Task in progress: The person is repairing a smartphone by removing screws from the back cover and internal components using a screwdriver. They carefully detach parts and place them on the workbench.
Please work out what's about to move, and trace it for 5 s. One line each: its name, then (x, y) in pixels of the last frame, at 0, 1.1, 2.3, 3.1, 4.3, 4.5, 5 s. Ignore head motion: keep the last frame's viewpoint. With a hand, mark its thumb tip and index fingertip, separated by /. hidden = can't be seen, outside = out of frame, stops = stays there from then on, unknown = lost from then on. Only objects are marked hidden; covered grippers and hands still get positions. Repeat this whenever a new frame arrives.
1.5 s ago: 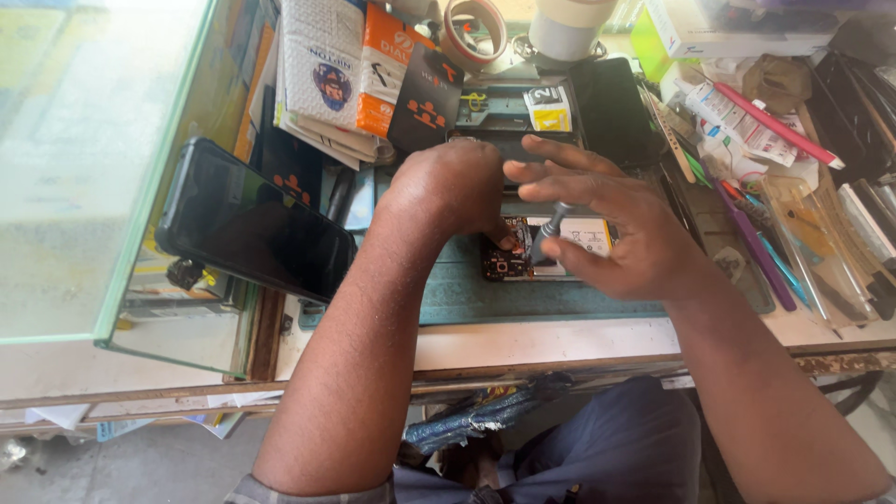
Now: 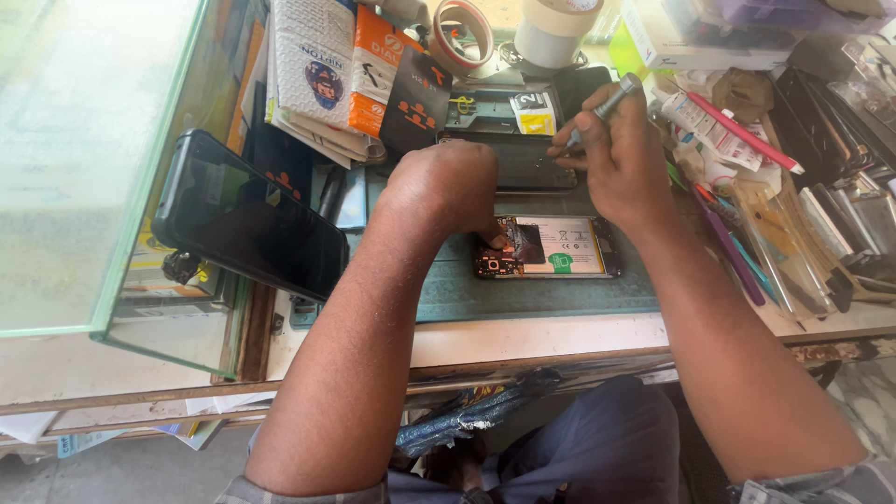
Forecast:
grey precision screwdriver: (589, 120) (518, 232) (511, 239) (498, 236) (501, 243) (501, 242) (506, 225)
left hand: (494, 250)/(472, 200) (475, 244)/(450, 197) (466, 234)/(454, 193) (472, 231)/(460, 186) (475, 238)/(461, 193) stops
right hand: (584, 113)/(590, 107) (512, 259)/(514, 199) (503, 267)/(499, 214) (525, 236)/(492, 207) (534, 235)/(490, 193) (522, 235)/(487, 196) (503, 252)/(508, 161)

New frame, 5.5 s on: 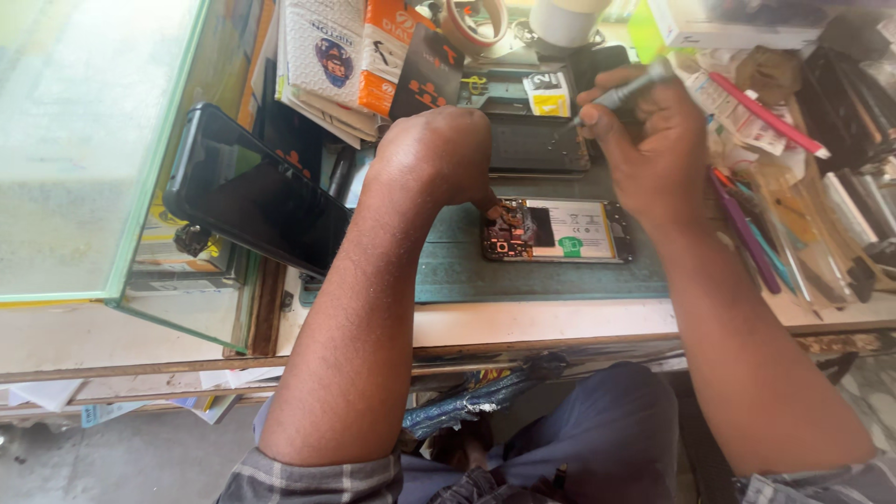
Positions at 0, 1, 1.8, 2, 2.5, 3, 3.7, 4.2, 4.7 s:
grey precision screwdriver: (606, 102) (533, 92) (504, 154) (503, 158) (503, 165) (506, 171) (507, 163) (510, 156) (511, 149)
left hand: (489, 211)/(465, 166) (500, 312)/(468, 296) (514, 322)/(481, 263) (517, 323)/(483, 262) (516, 321)/(483, 263) (515, 318)/(485, 261) (513, 316)/(484, 278) (515, 317)/(487, 272) (516, 316)/(487, 271)
right hand: (583, 110)/(606, 76) (518, 128)/(521, 97) (493, 181)/(500, 117) (490, 190)/(495, 129) (487, 197)/(495, 137) (490, 199)/(489, 149) (487, 191)/(488, 138) (491, 181)/(491, 124) (495, 169)/(491, 115)

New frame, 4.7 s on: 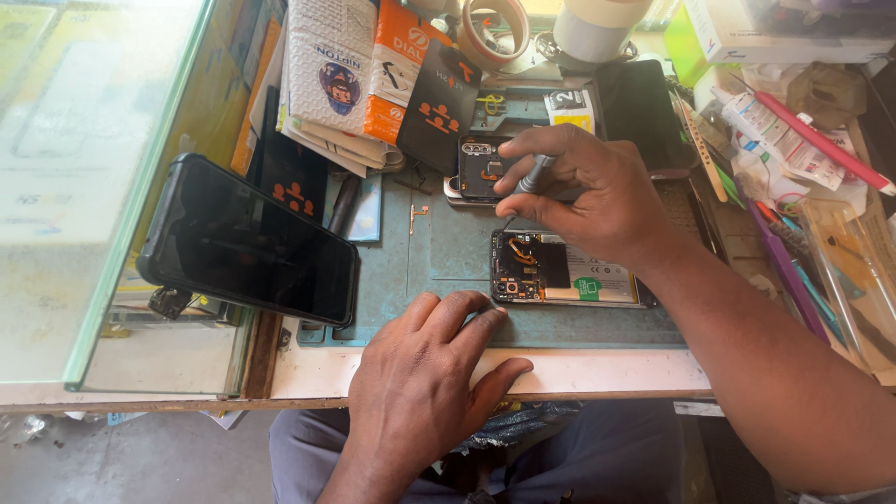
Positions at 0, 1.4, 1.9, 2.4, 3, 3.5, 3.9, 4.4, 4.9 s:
grey precision screwdriver: (526, 185) (524, 189) (518, 190) (520, 192) (518, 188) (519, 183) (519, 185) (515, 180) (534, 159)
right hand: (508, 204)/(505, 149) (511, 208)/(498, 149) (534, 206)/(492, 131) (551, 199)/(495, 153) (531, 198)/(492, 139) (530, 199)/(492, 135) (554, 192)/(491, 138) (516, 204)/(489, 123) (532, 184)/(522, 94)

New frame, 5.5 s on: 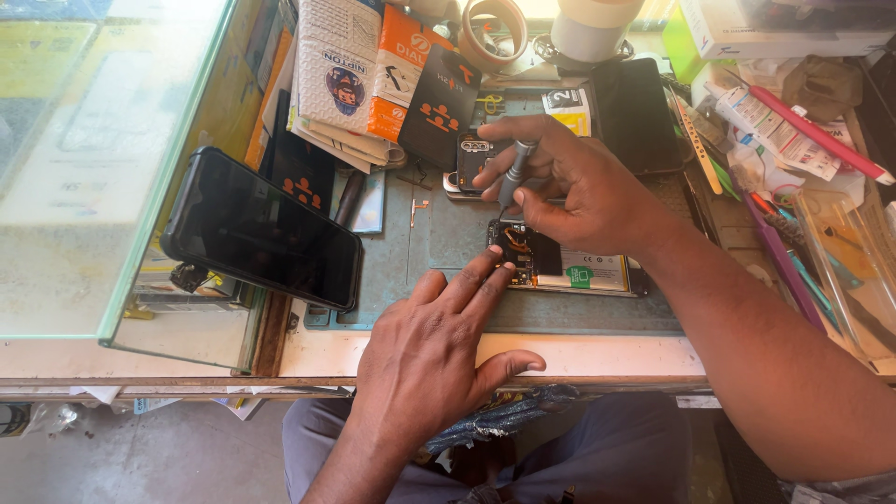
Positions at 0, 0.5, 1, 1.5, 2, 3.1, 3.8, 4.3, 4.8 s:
grey precision screwdriver: (512, 178) (507, 186) (511, 180) (512, 178) (514, 176) (527, 145) (597, 83) (597, 94) (564, 116)
right hand: (520, 199)/(486, 133) (513, 208)/(478, 145) (546, 186)/(481, 128) (533, 183)/(484, 134) (549, 181)/(488, 132) (533, 164)/(524, 79) (578, 94)/(598, 68) (586, 87)/(617, 52) (545, 123)/(568, 100)

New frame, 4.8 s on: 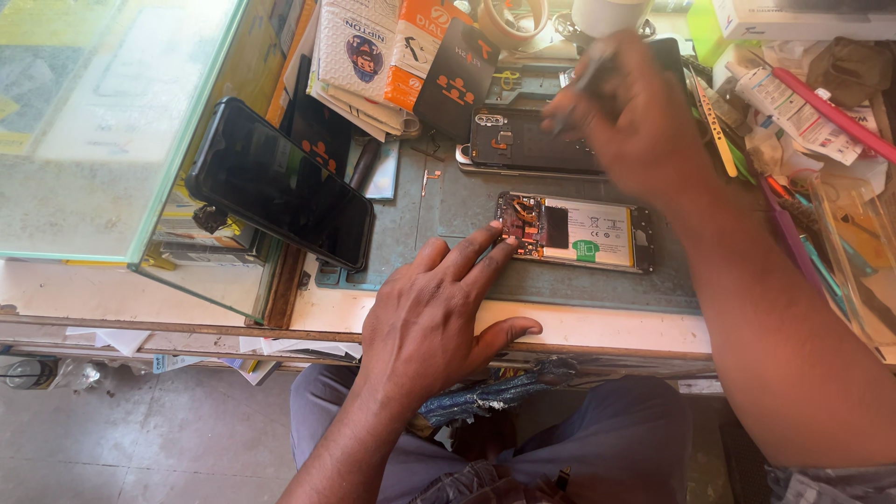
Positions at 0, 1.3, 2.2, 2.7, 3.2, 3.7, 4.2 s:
grey precision screwdriver: (578, 88) (527, 161) (518, 155) (519, 151) stops
right hand: (558, 94)/(583, 72) (503, 185)/(511, 137) (505, 185)/(490, 120) (541, 163)/(493, 106) (542, 162)/(495, 103) (537, 160)/(497, 102) (524, 166)/(495, 98)

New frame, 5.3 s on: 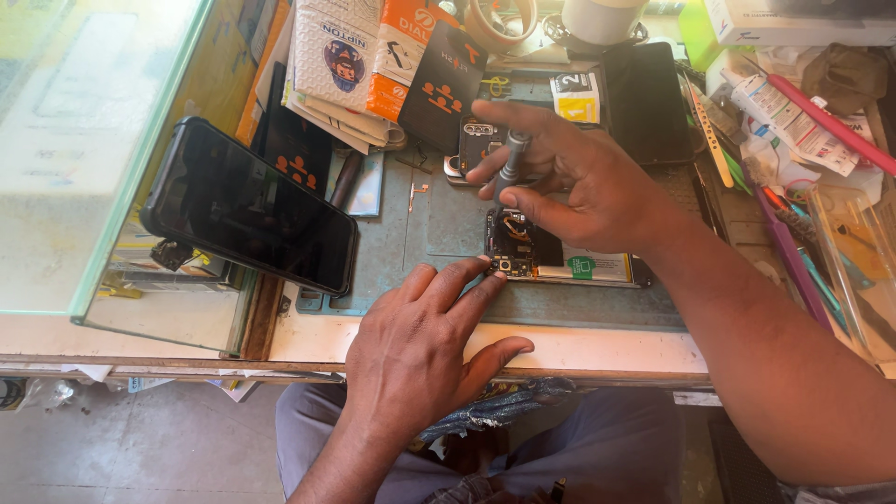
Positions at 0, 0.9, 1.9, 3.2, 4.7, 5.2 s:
grey precision screwdriver: (508, 171) (612, 75) (506, 202) stops
right hand: (508, 199)/(480, 113) (591, 71)/(610, 59) (491, 235)/(481, 173) (530, 200)/(465, 149) (509, 208)/(466, 137) (541, 194)/(467, 143)

